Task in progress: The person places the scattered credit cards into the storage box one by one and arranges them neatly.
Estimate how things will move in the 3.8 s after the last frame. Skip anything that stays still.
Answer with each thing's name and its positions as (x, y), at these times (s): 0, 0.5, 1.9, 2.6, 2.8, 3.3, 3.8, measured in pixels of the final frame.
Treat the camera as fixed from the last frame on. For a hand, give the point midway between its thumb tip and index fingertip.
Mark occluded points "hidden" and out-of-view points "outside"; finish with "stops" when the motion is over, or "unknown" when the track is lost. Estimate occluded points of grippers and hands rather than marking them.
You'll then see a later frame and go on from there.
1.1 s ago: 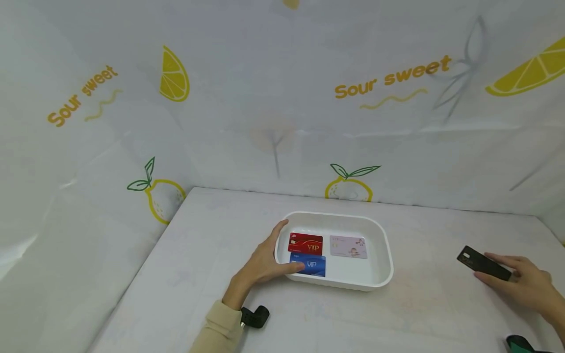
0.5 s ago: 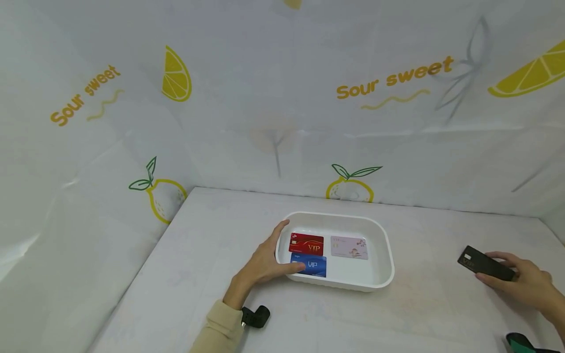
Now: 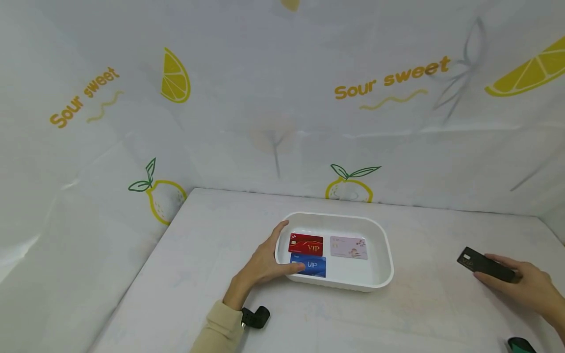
black VIP credit card: (485, 265) (482, 263) (419, 248) (378, 249) (371, 251) (361, 257) (357, 264)
right hand: (494, 265) (488, 261) (423, 250) (380, 251) (372, 253) (362, 261) (358, 266)

